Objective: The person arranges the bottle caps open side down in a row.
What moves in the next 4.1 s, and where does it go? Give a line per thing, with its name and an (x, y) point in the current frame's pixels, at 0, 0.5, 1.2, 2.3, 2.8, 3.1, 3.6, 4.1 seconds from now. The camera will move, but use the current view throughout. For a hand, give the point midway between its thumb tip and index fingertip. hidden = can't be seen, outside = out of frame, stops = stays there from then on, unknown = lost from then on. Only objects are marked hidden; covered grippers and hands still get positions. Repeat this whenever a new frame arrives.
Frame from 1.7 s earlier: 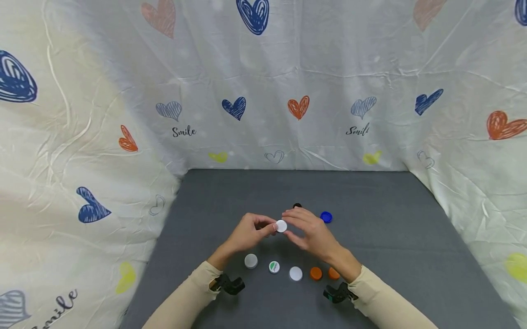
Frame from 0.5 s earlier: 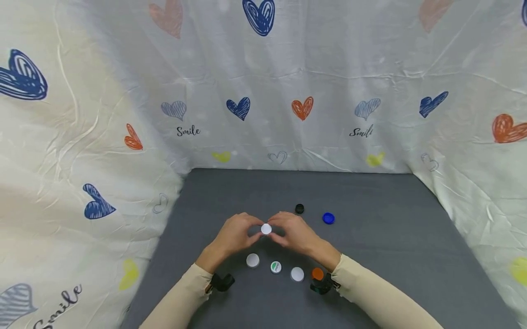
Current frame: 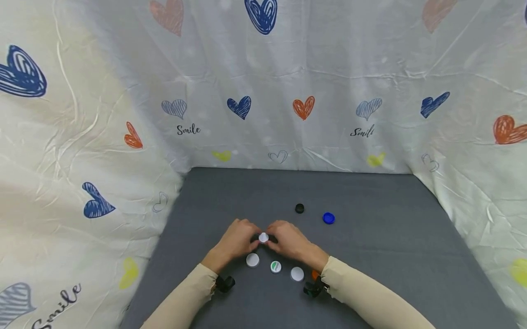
left hand: (259, 239) (258, 243) (271, 215) (296, 207) (295, 211) (294, 211) (295, 210) (293, 207)
right hand: (263, 240) (264, 243) (289, 216) (304, 208) (303, 212) (302, 210) (300, 209) (296, 208)

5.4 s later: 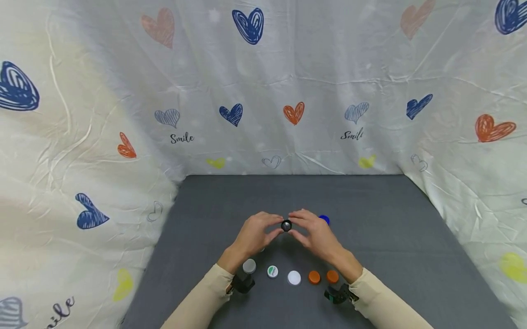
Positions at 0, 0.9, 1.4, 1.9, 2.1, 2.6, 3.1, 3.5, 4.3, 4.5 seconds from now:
black bottle cap: (287, 225) (287, 227) (283, 224) (284, 228) (285, 227) (285, 228) (281, 240) (279, 246) stops
left hand: (282, 226) (282, 228) (279, 225) (279, 229) (278, 227) (282, 230) (278, 241) (275, 248) (278, 232) (285, 224)
right hand: (287, 227) (286, 228) (289, 226) (284, 230) (286, 229) (286, 230) (281, 242) (280, 248) (292, 234) (301, 226)

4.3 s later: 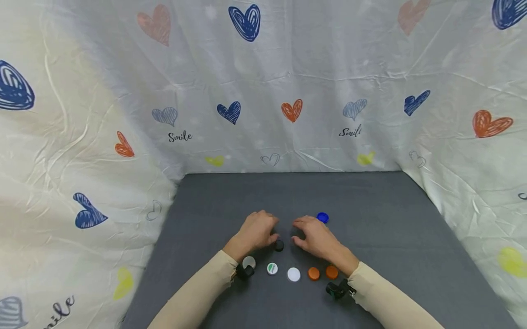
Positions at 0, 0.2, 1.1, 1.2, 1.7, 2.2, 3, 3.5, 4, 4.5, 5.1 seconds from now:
blue bottle cap: (323, 218) (323, 218) (323, 218) (323, 218) (324, 217) (324, 217) (310, 211) (299, 213) (292, 220) (293, 221) (289, 219)
left hand: (277, 230) (284, 222) (315, 214) (315, 216) (317, 219) (317, 218) (307, 211) (295, 213) (288, 220) stops
right hand: (291, 232) (300, 223) (328, 217) (327, 217) (324, 220) (323, 218) (309, 212) (298, 215) (292, 221) stops

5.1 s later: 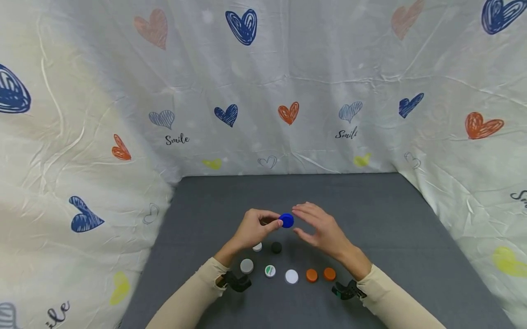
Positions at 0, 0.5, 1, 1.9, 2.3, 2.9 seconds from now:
blue bottle cap: (287, 220) (289, 224) (292, 224) (303, 239) (302, 245) (301, 247)
left hand: (281, 222) (282, 224) (286, 225) (297, 241) (295, 246) (291, 248)
right hand: (292, 223) (290, 227) (293, 227) (302, 241) (301, 246) (302, 247)

